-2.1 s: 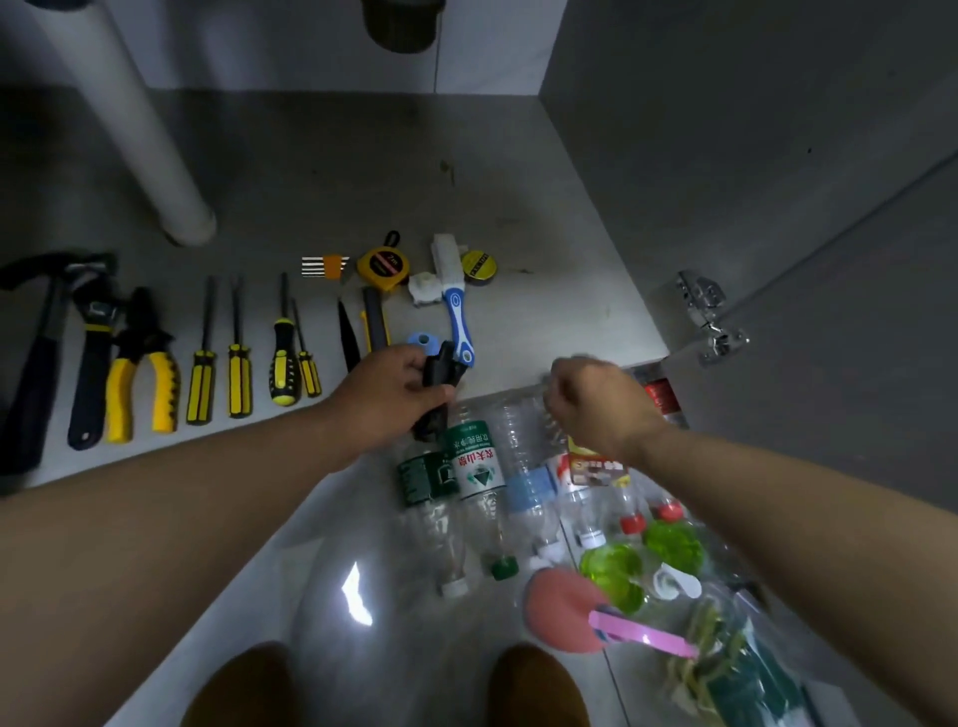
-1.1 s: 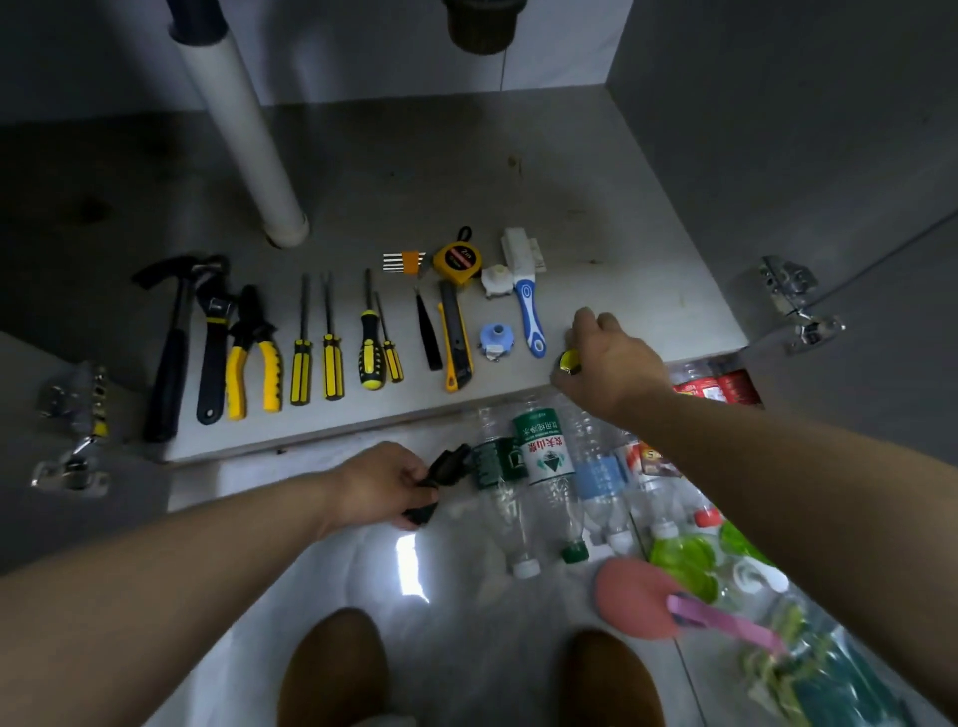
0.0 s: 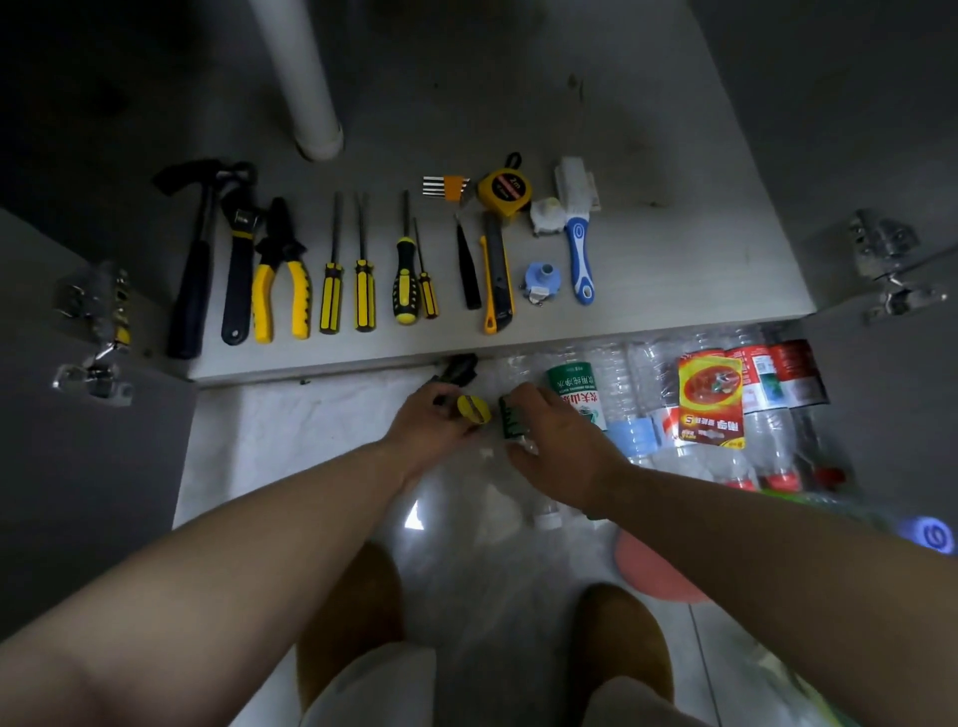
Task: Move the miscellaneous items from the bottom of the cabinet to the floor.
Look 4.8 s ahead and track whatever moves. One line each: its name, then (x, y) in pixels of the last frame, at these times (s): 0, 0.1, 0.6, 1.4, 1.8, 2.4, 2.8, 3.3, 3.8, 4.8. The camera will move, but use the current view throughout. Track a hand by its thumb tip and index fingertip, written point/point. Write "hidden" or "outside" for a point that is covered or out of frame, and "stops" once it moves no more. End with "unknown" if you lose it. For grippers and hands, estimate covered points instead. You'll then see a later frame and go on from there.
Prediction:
small blue plastic cap: (542, 280) (542, 280) (542, 280) (552, 281) (538, 323) (372, 403) (338, 389) stops
small white plastic cap: (548, 214) (548, 214) (548, 214) (548, 214) (544, 234) (457, 437) (440, 416) stops
blue and white scrub brush: (576, 228) (576, 228) (576, 228) (576, 228) (576, 228) (576, 228) (576, 228) (583, 230) (473, 260) (343, 435)
yellow utility knife: (495, 273) (495, 273) (495, 273) (495, 273) (495, 273) (495, 273) (495, 273) (495, 273) (484, 306) (459, 377)
left hand: (484, 423)/(463, 394) (474, 421)/(461, 383) (481, 416)/(466, 365) (553, 284)/(566, 268) (533, 319)/(541, 310) (369, 407)/(367, 401) (336, 395)/(337, 386) (464, 404)/(459, 426) (503, 254)/(513, 266) (341, 461)/(337, 430)
right hand: (507, 442)/(510, 404) (522, 438)/(526, 407) (556, 377)/(546, 363) (590, 228)/(577, 192) (558, 222)/(559, 213) (464, 430)/(462, 428) (455, 411)/(441, 394) (572, 272)/(601, 253) (477, 328)/(488, 312) (454, 403)/(472, 378)

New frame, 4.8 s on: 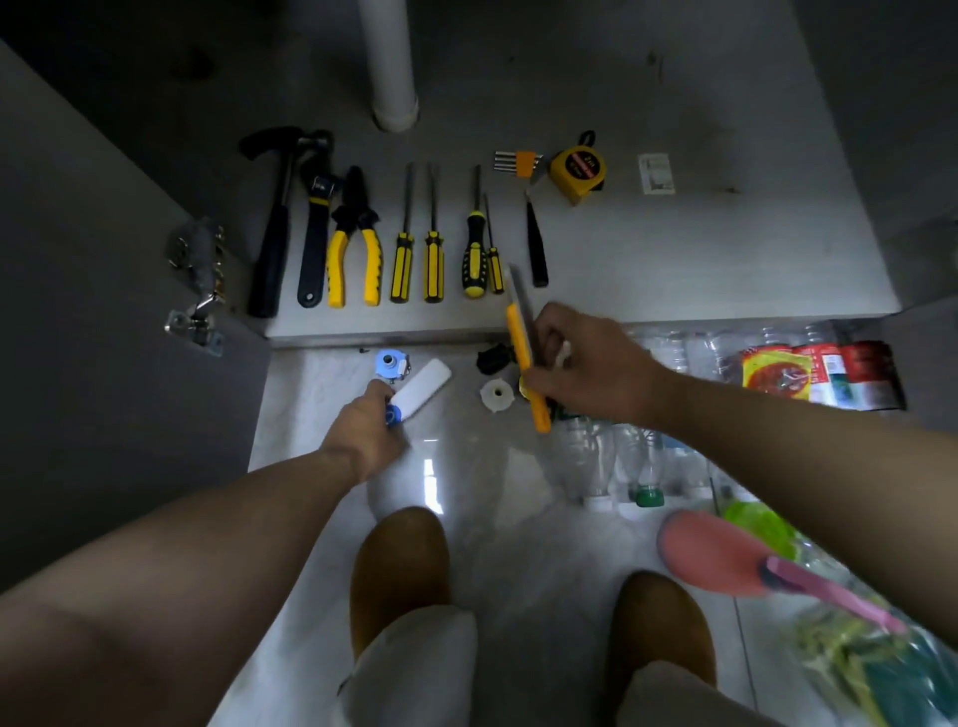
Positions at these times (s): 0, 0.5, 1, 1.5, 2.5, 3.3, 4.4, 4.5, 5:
yellow utility knife: (527, 352) (499, 449) (515, 465) stops
yellow tape measure: (578, 169) (578, 169) (578, 169) (573, 158) (598, 291) (492, 479) (455, 409) stops
hex key set in orange holder: (521, 163) (521, 163) (521, 163) (521, 163) (527, 163) (394, 451) (379, 445) stops
black-handled claw hammer: (275, 220) (275, 220) (275, 220) (275, 220) (275, 220) (275, 220) (275, 220) (275, 220) (284, 185)
left hand: (396, 429)/(393, 399) (373, 426)/(381, 397) (414, 414)/(411, 396) (501, 215)/(515, 198) (526, 169)/(522, 169) (391, 465)/(388, 453) (399, 418)/(407, 420) (420, 363)/(429, 362) (305, 240)/(272, 192)
right hand: (522, 377)/(540, 353) (513, 466)/(519, 439) (525, 378)/(531, 377) (556, 224)/(555, 152) (578, 309)/(590, 266) (486, 508)/(509, 457) (503, 374)/(489, 374) (534, 325)/(513, 329) (528, 271)/(553, 252)

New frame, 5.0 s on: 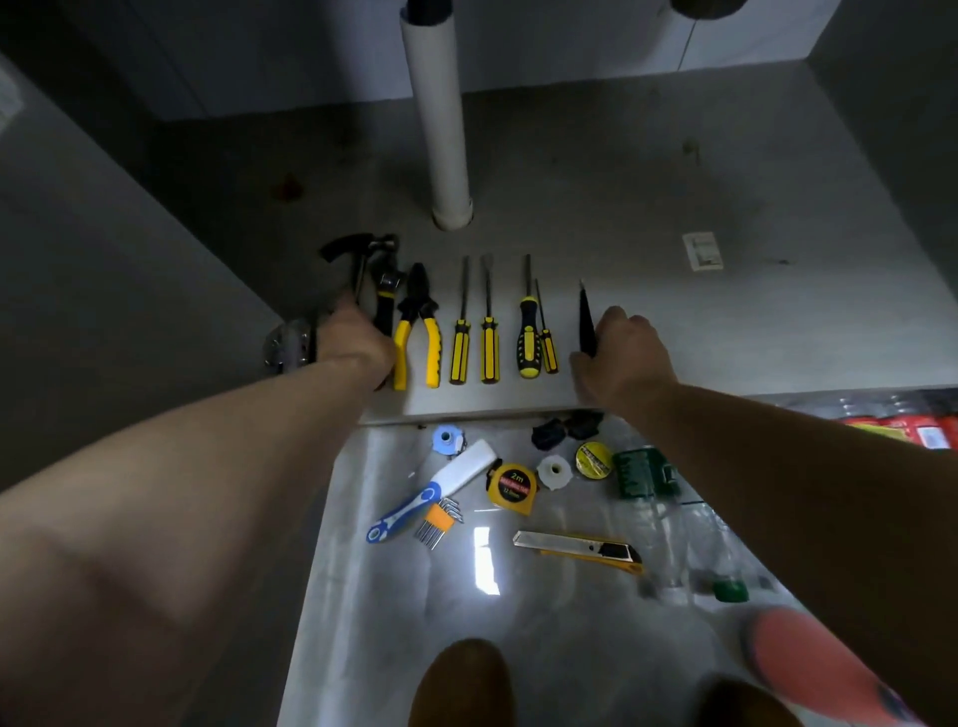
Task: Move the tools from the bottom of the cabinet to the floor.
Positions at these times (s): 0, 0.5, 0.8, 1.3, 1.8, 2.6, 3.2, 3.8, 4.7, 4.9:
black-handled claw hammer: (358, 285) (366, 300) (440, 427) (431, 578) (431, 585) (433, 603) stops
slim black tester screwdriver: (587, 321) (613, 354) (599, 474) (614, 625) (621, 601) (629, 631) stops
adjustable wrench: (385, 303) (385, 303) (385, 303) (385, 303) (385, 303) (386, 296) (385, 305) (494, 575) (492, 607) (482, 610)
small yellow and black screwdriver: (546, 337) (546, 337) (546, 337) (546, 337) (546, 337) (546, 335) (579, 380) (645, 644) (665, 638) (669, 636)
left hand: (374, 332)/(347, 291) (383, 341)/(377, 327) (440, 450)/(442, 441) (427, 581)/(444, 565) (412, 596)/(437, 574) (379, 335)/(370, 311) (389, 345)/(376, 340) (474, 609)/(486, 590) (453, 576)/(475, 564) (459, 490)/(473, 472)
right hand: (580, 351)/(605, 332) (602, 397)/(622, 395) (589, 527)/(614, 524) (612, 668)/(627, 653) (617, 600)/(633, 616) (556, 353)/(570, 337) (581, 412)/(587, 405) (642, 669)/(661, 654) (645, 622)/(650, 622) (614, 532)/(612, 543)

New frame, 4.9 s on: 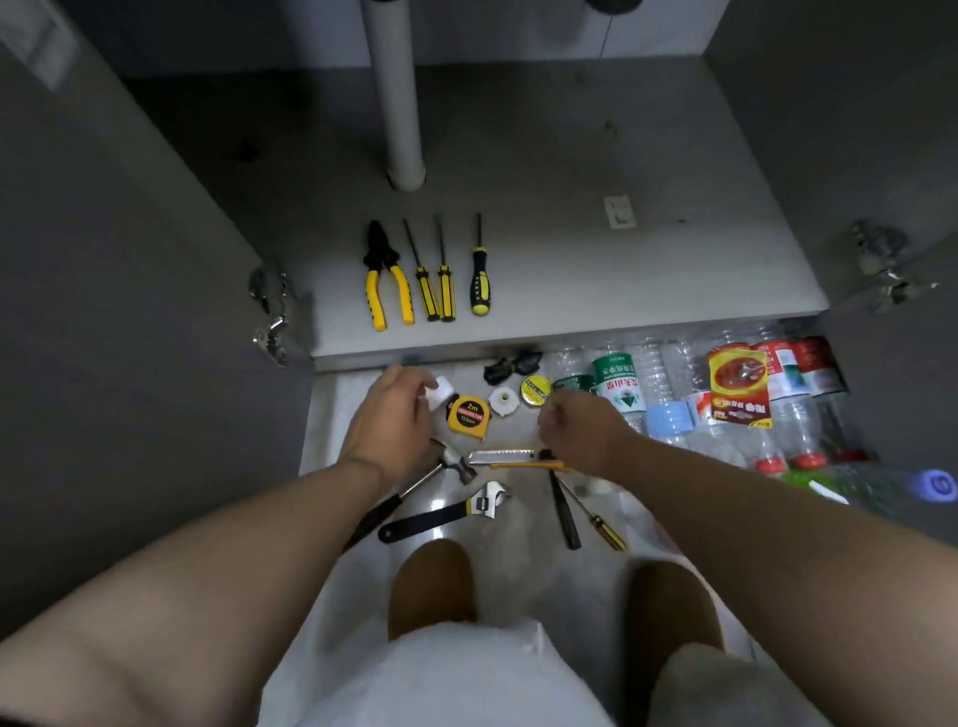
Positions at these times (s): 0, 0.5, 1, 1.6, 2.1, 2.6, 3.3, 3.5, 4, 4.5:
yellow-handled pliers: (385, 271) (389, 268) (380, 325) (406, 485) (385, 475) (399, 477) stops
thick black and yellow screwdriver: (479, 268) (479, 267) (538, 354) (544, 501) (534, 516) (537, 489) (550, 492) stops
yellow striped screwdriver: (422, 277) (422, 277) (422, 277) (422, 277) (422, 277) (422, 277) (422, 277) (422, 277) (403, 310) (380, 444)
yellow striped screwdriver: (445, 274) (445, 274) (445, 274) (445, 274) (445, 274) (445, 274) (445, 274) (445, 274) (464, 311) (530, 482)
left hand: (425, 406)/(436, 392) (415, 293)/(371, 258) (411, 360)/(369, 342) (386, 523)/(379, 477) (367, 507)/(375, 460) (376, 499)/(383, 458) (424, 366)/(432, 341) (425, 313)/(433, 276) (381, 344)/(388, 316) (367, 489)/(375, 455)
right hand: (550, 428)/(548, 436) (473, 300)/(470, 283) (538, 395)/(547, 360) (557, 529)/(563, 515) (548, 558)/(552, 528) (550, 521)/(558, 504) (524, 421)/(517, 406) (488, 349)/(471, 316) (497, 339)/(491, 315) (525, 508)/(537, 489)

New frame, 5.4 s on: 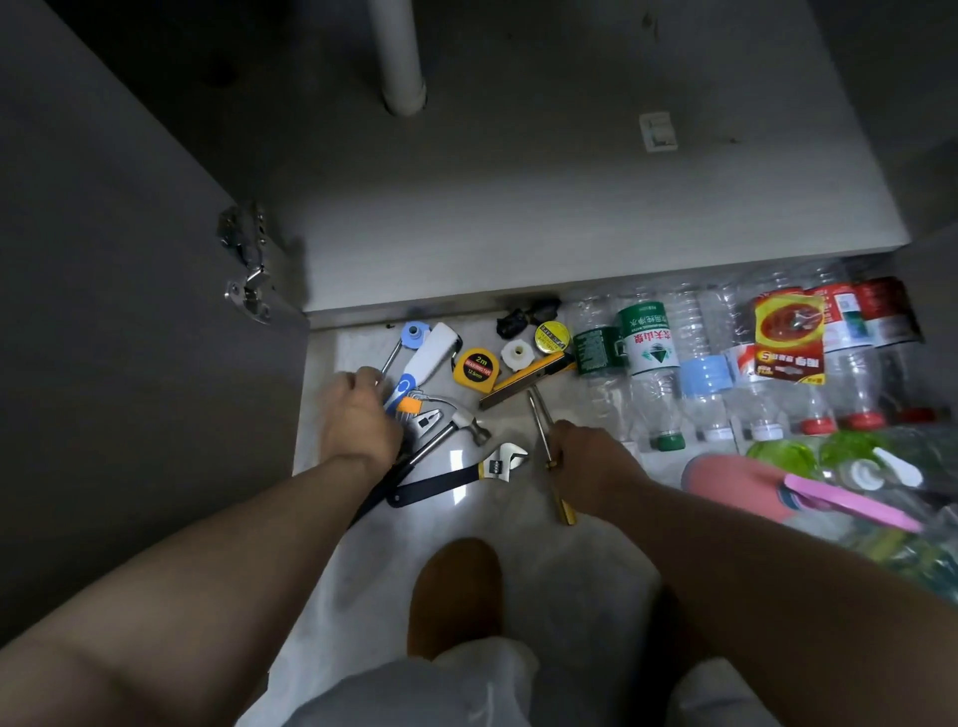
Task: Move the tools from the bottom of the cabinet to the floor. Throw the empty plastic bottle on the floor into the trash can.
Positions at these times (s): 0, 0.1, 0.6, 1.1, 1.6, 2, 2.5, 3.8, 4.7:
yellow striped screwdriver: (382, 375) (385, 376) (408, 386) stops
bottle with dark green label and white cap: (600, 366) (600, 366) (600, 366) (595, 361) (609, 358) (864, 335) outside hidden outside
bottle with green-white label and green cap: (648, 352) (648, 352) (648, 352) (649, 344) (690, 340) outside hidden outside outside
left hand: (383, 418)/(387, 384) (404, 399)/(411, 371) (620, 344)/(620, 319) (626, 406)/(626, 349) (630, 385)/(641, 346) (952, 381)/outside unknown
right hand: (560, 462)/(556, 447) (567, 453)/(561, 440) (762, 344)/(763, 345) (647, 377)/(667, 349) (666, 363)/(704, 343) outside unknown

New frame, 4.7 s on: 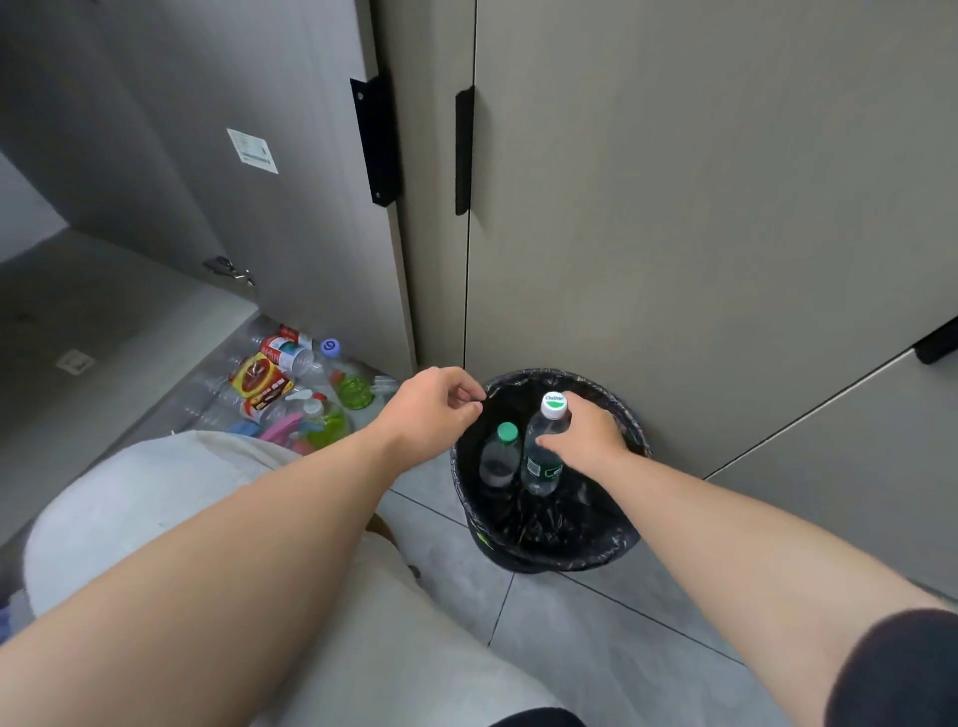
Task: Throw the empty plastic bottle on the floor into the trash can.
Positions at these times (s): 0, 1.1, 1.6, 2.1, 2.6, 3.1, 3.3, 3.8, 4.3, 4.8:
clear bottle with blue label: (242, 426) (242, 426) (242, 426) (237, 450) (195, 437) (243, 335) (351, 332) (455, 367) (450, 343) (472, 356)
clear bottle with red-white label: (263, 409) (263, 409) (263, 409) (250, 417) (195, 381) (297, 278) (418, 318) (537, 470) (497, 505) (486, 512)
left hand: (476, 401)/(484, 400) (192, 417)/(198, 412) (241, 444)/(207, 451) (232, 431)/(234, 447) (187, 414)/(204, 434) (243, 341)/(229, 351) (354, 330)/(324, 334) (451, 378)/(430, 346) (448, 323)/(420, 307) (480, 334)/(465, 310)
right hand: (541, 439)/(550, 415) (295, 364)/(286, 369) (256, 408)/(266, 406) (226, 435)/(268, 408) (181, 386)/(207, 389) (328, 277)/(353, 272) (446, 283)/(460, 269) (563, 421)/(553, 425) (507, 503)/(499, 489) (499, 305)/(476, 272)

